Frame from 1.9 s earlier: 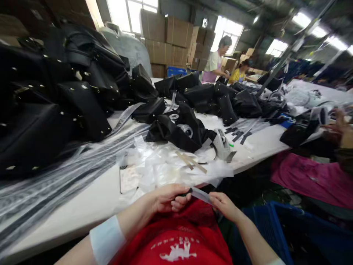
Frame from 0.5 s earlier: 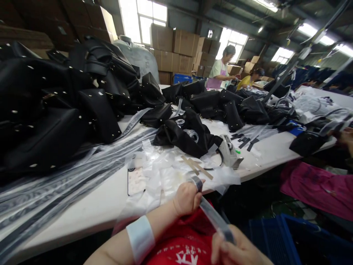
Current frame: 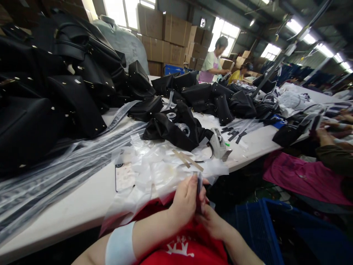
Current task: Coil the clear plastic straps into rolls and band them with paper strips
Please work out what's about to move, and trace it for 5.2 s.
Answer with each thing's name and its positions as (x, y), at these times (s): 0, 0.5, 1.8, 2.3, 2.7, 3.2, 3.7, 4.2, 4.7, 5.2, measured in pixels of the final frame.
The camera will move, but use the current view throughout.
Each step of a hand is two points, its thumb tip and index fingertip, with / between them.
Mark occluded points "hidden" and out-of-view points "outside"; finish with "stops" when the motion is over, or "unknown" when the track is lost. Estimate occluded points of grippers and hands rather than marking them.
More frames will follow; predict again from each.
black strap in clear plastic sleeve: (199, 188) (205, 195) (188, 168) (199, 192) (196, 190) (193, 206) (198, 205) (190, 217) (182, 226) (178, 226)
left hand: (193, 173)/(206, 181) (204, 182)/(208, 209) (182, 152)/(194, 161) (205, 195)/(194, 205) (192, 169)/(200, 191) (199, 191)/(200, 192) (198, 187)/(201, 194) (195, 196)/(197, 201) (188, 205)/(185, 213) (182, 204)/(184, 211)
right hand: (190, 219)/(188, 228) (213, 202)/(209, 189) (201, 200)/(200, 208) (206, 196)/(206, 201) (201, 192)/(187, 193) (194, 202)/(192, 199) (198, 205)/(192, 200) (192, 212)/(189, 211) (197, 185)/(197, 190) (185, 160)/(186, 161)

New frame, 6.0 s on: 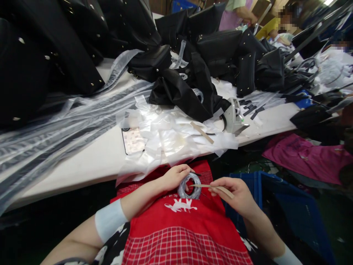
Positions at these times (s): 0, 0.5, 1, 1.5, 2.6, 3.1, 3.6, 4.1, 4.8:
black strap in clear plastic sleeve: (190, 187) (189, 187) (191, 190) (194, 195) (190, 188) (195, 173) (197, 170) (198, 168) (191, 161)
brown and white paper strip: (212, 188) (205, 195) (198, 181) (208, 180) (200, 178) (204, 172) (207, 173) (210, 173) (203, 163)
left hand: (194, 170)/(194, 174) (193, 171)/(195, 176) (196, 177)/(199, 180) (206, 187)/(205, 191) (204, 182)/(201, 178) (207, 172)/(203, 166) unknown
right hand: (213, 191)/(210, 187) (201, 187)/(205, 194) (197, 176)/(201, 180) (201, 171)/(200, 179) (205, 183)/(198, 176) (229, 160)/(226, 149) unknown

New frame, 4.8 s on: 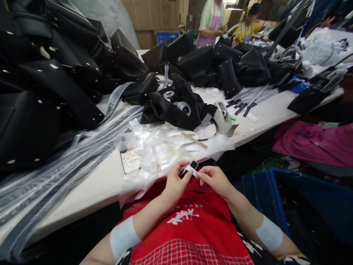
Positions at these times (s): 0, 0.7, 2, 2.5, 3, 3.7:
black strap in clear plastic sleeve: (190, 169) (190, 173) (184, 110) stops
black strap in clear plastic sleeve: hidden hidden (6, 212) (2, 230) (9, 232) (36, 227)
left hand: (193, 171)/(190, 164) (192, 175)/(192, 170) (100, 181)/(102, 173) (61, 177)/(63, 172) (74, 183)/(74, 183) (64, 188)/(54, 186)
right hand: (196, 173)/(197, 179) (188, 174)/(188, 178) (179, 136)/(177, 135) unknown

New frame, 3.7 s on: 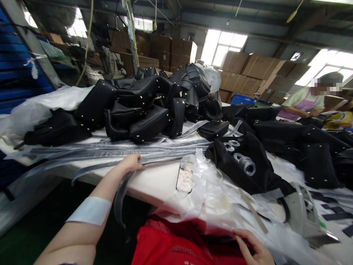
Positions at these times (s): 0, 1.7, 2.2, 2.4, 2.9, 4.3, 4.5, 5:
black strap in clear plastic sleeve: (125, 181) outside outside outside (275, 248) outside (274, 239) outside
left hand: (144, 167)/(141, 161) outside outside outside (259, 234)/(261, 246) (293, 253)/outside (281, 235)/(279, 233) (284, 238)/outside
right hand: (237, 240)/(233, 234) outside outside outside (263, 255)/outside outside/(271, 262) outside outside

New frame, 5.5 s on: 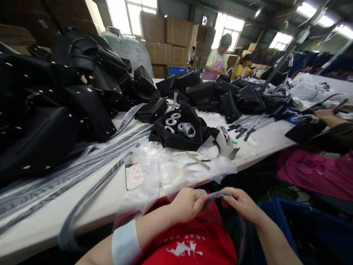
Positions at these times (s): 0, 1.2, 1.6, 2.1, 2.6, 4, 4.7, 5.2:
black strap in clear plastic sleeve: (212, 196) (208, 186) (201, 184) (206, 203) (202, 187) (197, 226) stops
left hand: (207, 194)/(199, 209) (210, 187)/(199, 198) (196, 165)/(206, 181) (206, 182)/(204, 193) (192, 175)/(197, 186) (201, 207)/(202, 214) (201, 205)/(203, 211) unknown
right hand: (223, 198)/(220, 202) (212, 187)/(211, 190) (207, 186)/(198, 186) (206, 201)/(205, 202) (207, 188)/(202, 186) (198, 167)/(198, 167) (199, 166)/(199, 168) (200, 161)/(199, 163)

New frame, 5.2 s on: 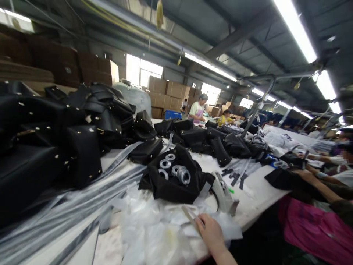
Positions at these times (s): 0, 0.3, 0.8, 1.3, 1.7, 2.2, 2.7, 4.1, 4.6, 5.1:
brown and white paper strip: (190, 217) (198, 204) outside outside outside outside outside outside outside outside
right hand: (199, 218)/(198, 222) (204, 208)/(204, 217) outside outside outside outside outside (247, 212)/(245, 204) (233, 191)/(232, 195) (239, 204)/(242, 211)

